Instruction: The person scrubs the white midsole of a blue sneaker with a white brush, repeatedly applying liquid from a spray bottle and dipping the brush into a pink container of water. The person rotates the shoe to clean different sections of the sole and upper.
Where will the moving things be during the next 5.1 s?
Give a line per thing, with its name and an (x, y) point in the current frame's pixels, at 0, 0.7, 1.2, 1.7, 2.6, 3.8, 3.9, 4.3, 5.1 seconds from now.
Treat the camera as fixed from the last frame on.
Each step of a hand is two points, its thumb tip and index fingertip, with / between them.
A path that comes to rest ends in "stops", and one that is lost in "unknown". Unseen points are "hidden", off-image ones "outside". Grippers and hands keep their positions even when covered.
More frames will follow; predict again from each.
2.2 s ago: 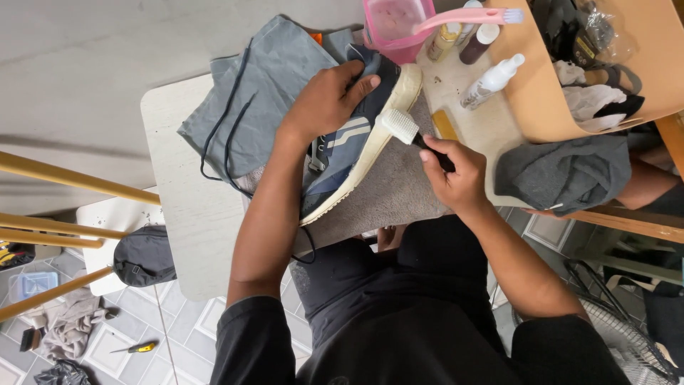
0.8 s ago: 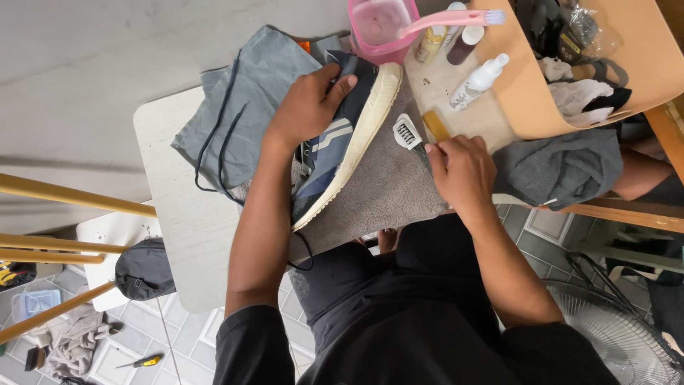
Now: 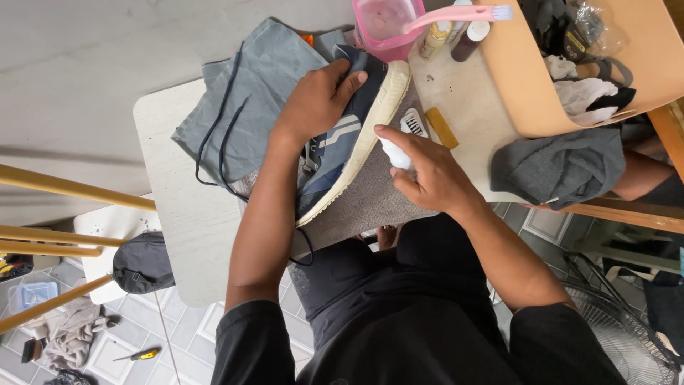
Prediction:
white brush with black handle: (417, 130) (417, 130) (417, 130) (417, 130) (441, 130) (390, 135) (405, 121) (373, 175) (407, 128)
white spray bottle: (397, 153) (395, 143) (424, 110) (492, 77) (499, 81) stops
right hand: (397, 169)/(378, 131) (398, 161)/(377, 125) (423, 131)/(410, 85) (470, 89)/(522, 46) (448, 140)/(450, 119) (416, 138)/(415, 121) (423, 127)/(424, 112) (391, 184)/(388, 168) (415, 145)/(419, 130)

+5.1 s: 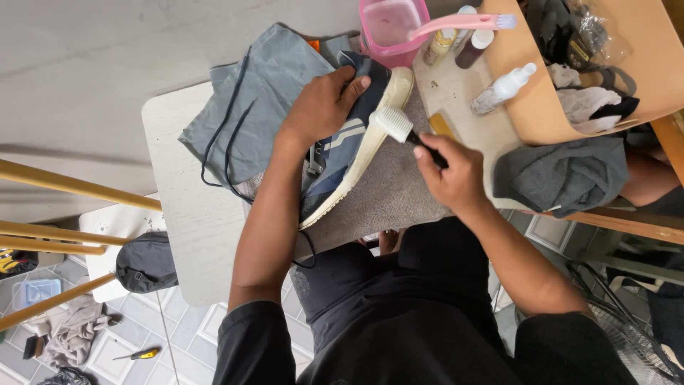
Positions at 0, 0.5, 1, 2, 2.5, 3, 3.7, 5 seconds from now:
blue sneaker with white midsole: (351, 142) (350, 142) (350, 141) (349, 138) (350, 141) (354, 145) (359, 149) (358, 158)
white brush with black handle: (411, 137) (394, 168) (372, 197) (370, 211) (406, 158) (400, 165) (441, 101) (458, 126)
left hand: (368, 80)/(342, 99) (369, 82)/(343, 99) (368, 81)/(343, 98) (367, 75)/(343, 94) (369, 79)/(344, 96) (375, 88)/(350, 103) (383, 94)/(356, 106) (392, 106)/(371, 119)
right hand: (419, 151)/(423, 136) (407, 179)/(408, 166) (385, 211)/(383, 202) (379, 225)/(380, 212) (412, 173)/(414, 161) (410, 177)/(410, 165) (448, 113)/(450, 105) (464, 134)/(466, 125)

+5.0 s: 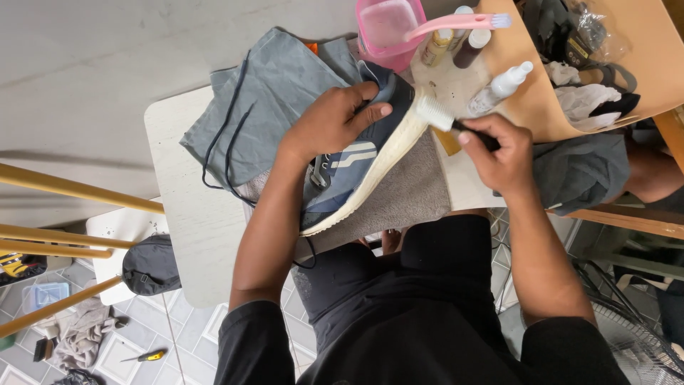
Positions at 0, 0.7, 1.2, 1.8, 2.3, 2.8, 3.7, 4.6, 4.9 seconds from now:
blue sneaker with white midsole: (357, 158) (361, 169) (350, 153) (337, 142) (329, 136) stops
white brush with black handle: (455, 124) (476, 127) (401, 180) (385, 204) (364, 233) (367, 235) (388, 191) (381, 200) (394, 174)
left hand: (389, 106)/(368, 120) (397, 126)/(372, 134) (374, 100)/(344, 109) (351, 95)/(320, 100) (333, 84)/(305, 94) (335, 83)/(310, 92) (336, 85)/(308, 95) stops
right hand: (462, 132)/(464, 124) (485, 135)/(486, 126) (409, 195)/(411, 184) (391, 216)/(395, 200) (374, 243)/(374, 230) (374, 244)/(378, 230) (394, 204)/(395, 192) (390, 210)/(390, 201) (402, 187)/(403, 176)

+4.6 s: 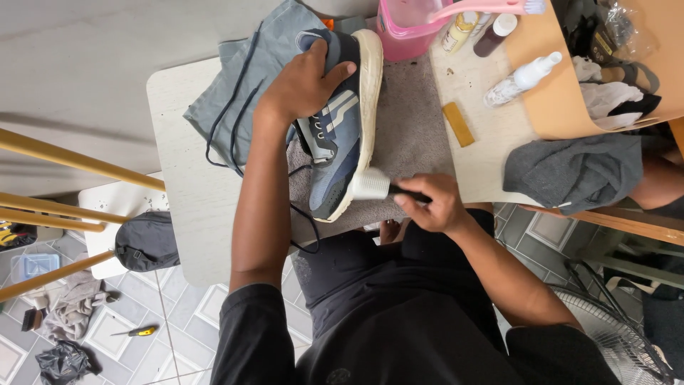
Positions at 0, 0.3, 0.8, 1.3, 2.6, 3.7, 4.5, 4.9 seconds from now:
blue sneaker with white midsole: (341, 120) (340, 120) (340, 123) (326, 109) (340, 107) (340, 104) (337, 100) (333, 101)
white brush with black handle: (390, 188) (405, 163) (427, 5) (458, 62) (453, 198) (433, 190) (424, 190) (412, 201)
left hand: (351, 63)/(321, 75) (349, 63)/(319, 75) (347, 117)/(312, 88) (336, 67)/(300, 60) (345, 72)/(311, 62) (346, 70)/(328, 51) (340, 66)/(308, 53) (337, 67)/(306, 52)
right hand: (398, 199)/(399, 190) (413, 176)/(415, 165) (433, 16)/(446, 10) (474, 76)/(458, 82) (456, 214)/(451, 201) (430, 203)/(443, 189) (421, 201)/(435, 188) (411, 212)/(424, 197)

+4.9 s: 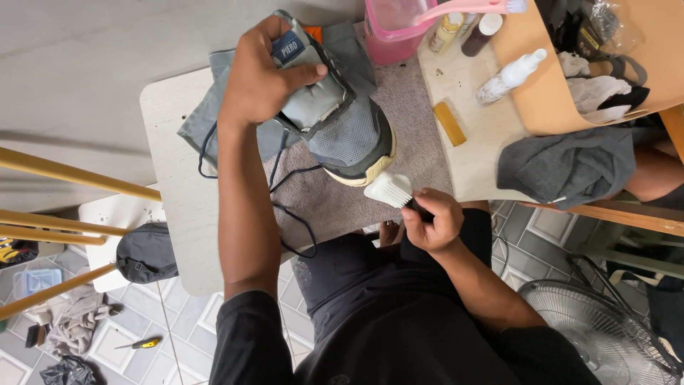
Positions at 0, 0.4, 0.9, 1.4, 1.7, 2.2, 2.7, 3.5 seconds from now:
blue sneaker with white midsole: (324, 105) (326, 105) (323, 103) (324, 103) (322, 105) (316, 115) (309, 113) (299, 114)
white brush with black handle: (407, 201) (404, 198) (431, 186) (435, 169) (447, 152) (416, 181) (427, 116) (417, 17)
right hand: (407, 212)/(420, 196) (406, 209)/(418, 193) (433, 199)/(441, 185) (435, 186)/(444, 174) (448, 169)/(450, 162) (421, 191)/(420, 181) (432, 136)/(438, 121) (451, 69)/(465, 33)

